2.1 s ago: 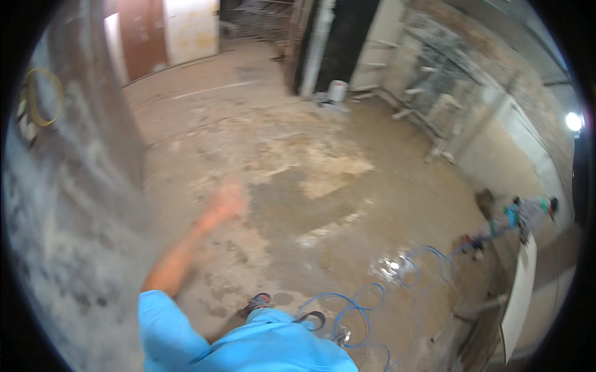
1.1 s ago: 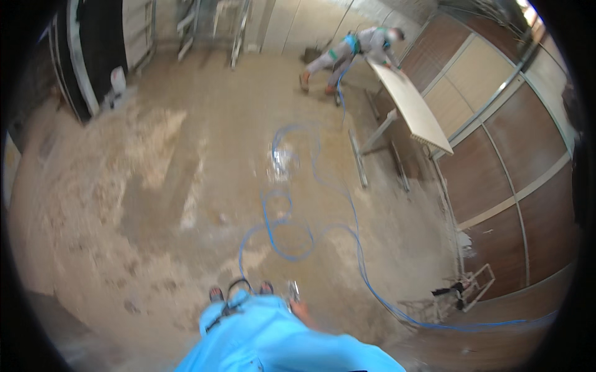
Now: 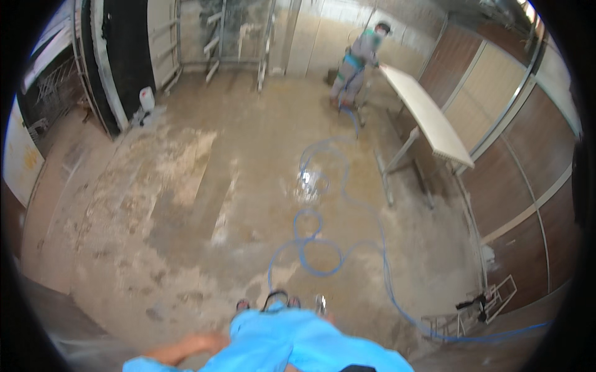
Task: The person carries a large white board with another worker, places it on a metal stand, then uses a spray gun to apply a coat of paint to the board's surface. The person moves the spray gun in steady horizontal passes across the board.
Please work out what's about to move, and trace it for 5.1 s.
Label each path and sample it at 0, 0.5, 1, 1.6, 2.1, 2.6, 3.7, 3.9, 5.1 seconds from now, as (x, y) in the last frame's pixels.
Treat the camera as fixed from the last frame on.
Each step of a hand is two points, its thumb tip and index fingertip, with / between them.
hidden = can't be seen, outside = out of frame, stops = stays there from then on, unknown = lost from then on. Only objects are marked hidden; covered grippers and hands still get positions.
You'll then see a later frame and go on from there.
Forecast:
metal spray gun: (321, 305) (310, 312) (292, 312) (288, 308) (285, 306) (338, 292) outside outside (125, 212)
blue air hose: (303, 244) (303, 244) (303, 244) (303, 244) (303, 244) (284, 238) (135, 149) (108, 218) (105, 141)
left hand: (231, 355)/(227, 349) (239, 328)/(237, 323) (226, 320)/(226, 315) (216, 338)/(216, 333) (206, 353)/(208, 347) (253, 323)/(270, 308) (36, 166)/(42, 161) (63, 183)/(68, 181) (77, 113)/(84, 115)
right hand: (315, 318)/(318, 321) (307, 317)/(310, 320) (297, 317)/(301, 318) (289, 315)/(292, 312) (288, 313)/(292, 309) (367, 317)/(367, 302) outside outside (122, 218)/(128, 218)

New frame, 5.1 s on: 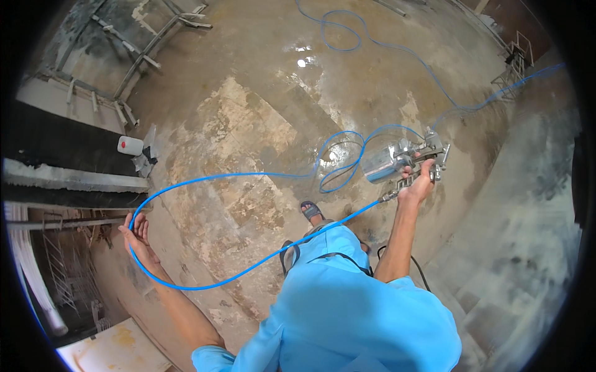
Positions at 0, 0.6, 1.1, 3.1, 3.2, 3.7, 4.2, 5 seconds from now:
metal spray gun: (408, 160) (370, 128) (256, 68) outside outside outside outside outside
blue air hose: (210, 178) (188, 138) (256, 67) (258, 19) (260, 17) (270, 2) outside outside
left hand: (120, 228)/(130, 214) (100, 144)/(104, 145) (166, 94)/(169, 97) (174, 34)/(174, 37) (176, 31)/(175, 34) (210, 1)/(211, 5) outside outside
right hand: (431, 159)/(423, 155) (408, 123)/(395, 128) (285, 58)/(279, 63) outside outside outside outside outside

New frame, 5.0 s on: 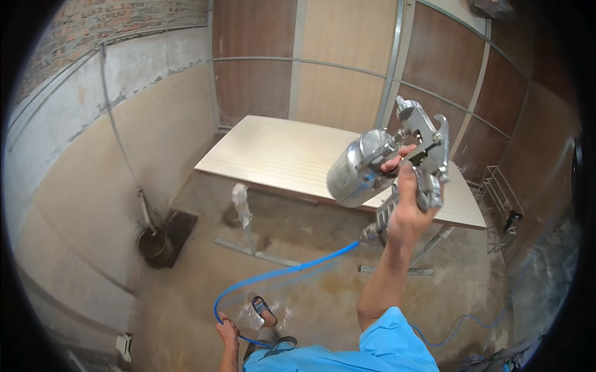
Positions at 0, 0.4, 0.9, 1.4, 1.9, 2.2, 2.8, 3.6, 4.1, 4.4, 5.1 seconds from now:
metal spray gun: (391, 160) (341, 79) (321, 81) (279, 91) (286, 95) (296, 97) (331, 127) (279, 80) (244, 69) (237, 81) (223, 85)
blue air hose: (270, 274) (267, 187) (294, 189) (299, 177) (268, 130) (258, 127) (276, 144) (294, 178) (285, 158) (263, 149) (278, 135)
large white board: (321, 163) (321, 163) (321, 163) (321, 163) (321, 163) (298, 160) (315, 159) (268, 149) stops
left hand: (221, 314)/(231, 324) (204, 213)/(206, 222) (231, 193)/(226, 203) (246, 188)/(242, 197) (201, 163)/(211, 169) (200, 161)/(214, 164) (205, 149)/(217, 152) (253, 189)/(262, 197) (211, 200)/(211, 207) (210, 189)/(212, 192) (221, 177)/(218, 185)
right hand: (405, 166)/(421, 141) (348, 82)/(351, 76) (326, 71)/(328, 69) (279, 83)/(278, 83) (290, 69)/(293, 71) (288, 73)/(308, 74) (339, 109)/(351, 116) (292, 61)/(294, 64) (245, 63)/(247, 62) (236, 74)/(238, 74) (223, 81)/(223, 82)

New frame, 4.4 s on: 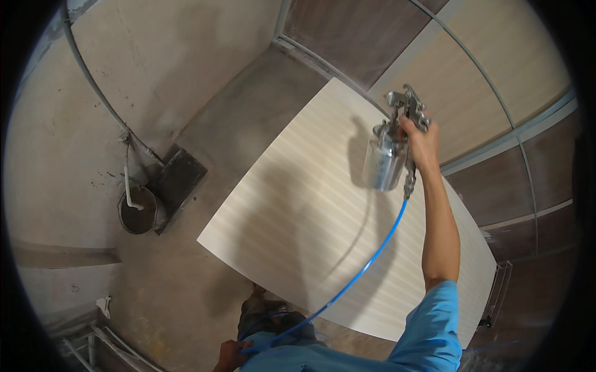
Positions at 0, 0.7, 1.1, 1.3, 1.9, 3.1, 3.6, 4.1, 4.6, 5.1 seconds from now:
metal spray gun: (396, 141) (366, 181) (330, 246) (348, 169) (371, 96) (373, 173) (262, 254) (287, 200) (371, 80) (374, 91)
blue air hose: (349, 284) (385, 311) (392, 312) (385, 297) (355, 247) (392, 293) (369, 306) (372, 297) (353, 238) (355, 248)
left hand: (251, 347)/(251, 344) (271, 338)/(263, 345) (286, 339)/(279, 346) (284, 335)/(277, 342) (282, 326)/(273, 330) (282, 329)/(274, 331) (275, 322)/(266, 327) (269, 321)/(261, 326) (274, 322)/(268, 323) (266, 321)/(259, 323)
right hand: (405, 119)/(406, 121) (375, 168)/(373, 160) (342, 235)/(339, 224) (351, 152)/(352, 151) (371, 76)/(371, 72) (381, 167)/(381, 143) (276, 259)/(257, 226) (301, 206)/(281, 166) (375, 58)/(373, 56) (382, 69)/(383, 68)

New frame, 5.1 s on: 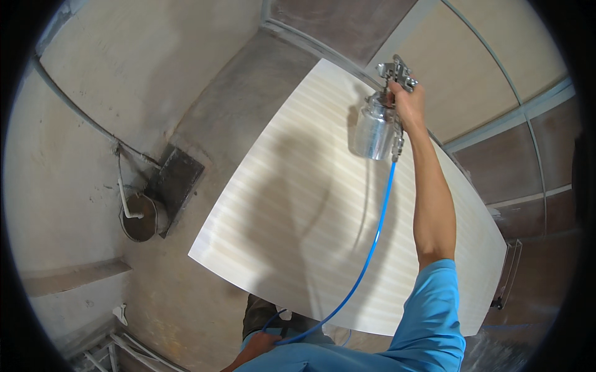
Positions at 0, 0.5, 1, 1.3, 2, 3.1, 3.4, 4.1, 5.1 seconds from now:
metal spray gun: (382, 112) (475, 210) (487, 240) (485, 237) (499, 260) (495, 271) (501, 277) (506, 334) (505, 333)
blue air hose: (365, 267) (411, 308) (414, 316) (413, 319) (427, 330) (445, 328) (448, 332) (458, 368) outside
left hand: (286, 342)/(279, 343) (315, 349)/(306, 348) (326, 351)/(317, 349) (331, 368)/(322, 367) outside (400, 362)/(395, 359) outside outside outside
right hand: (391, 84)/(392, 82) (486, 194)/(487, 192) (499, 226)/(499, 226) (499, 224)/(499, 223) (512, 244)/(511, 245) (505, 263)/(504, 263) (511, 268)/(511, 268) (515, 328)/(514, 328) (512, 328)/(512, 327)

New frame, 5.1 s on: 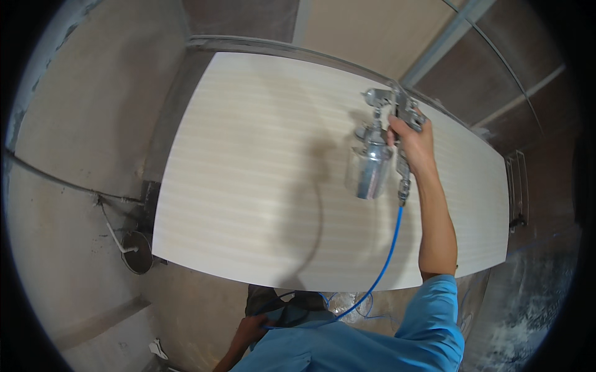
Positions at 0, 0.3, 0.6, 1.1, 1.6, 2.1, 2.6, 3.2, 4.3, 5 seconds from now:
metal spray gun: (382, 139) (435, 168) (464, 183) (515, 244) (511, 250) (541, 285) (539, 291) (535, 280) (521, 302) (533, 311)
blue air hose: (374, 285) (400, 301) (420, 302) (453, 317) (448, 335) (463, 345) (486, 352) (488, 338) (452, 364) (473, 365)
left hand: (274, 324)/(267, 324) (338, 346)/(330, 347) (345, 350)/(339, 347) (374, 347)/(366, 344) (378, 350)/(368, 349) outside outside outside outside outside
right hand: (391, 119)/(393, 120) (448, 145)/(446, 145) (471, 163)/(471, 162) (523, 232)/(523, 229) (523, 238)/(522, 238) (551, 270)/(550, 268) (546, 280)/(546, 278) (543, 269)/(542, 268) (530, 290)/(530, 288) (540, 302)/(543, 298)

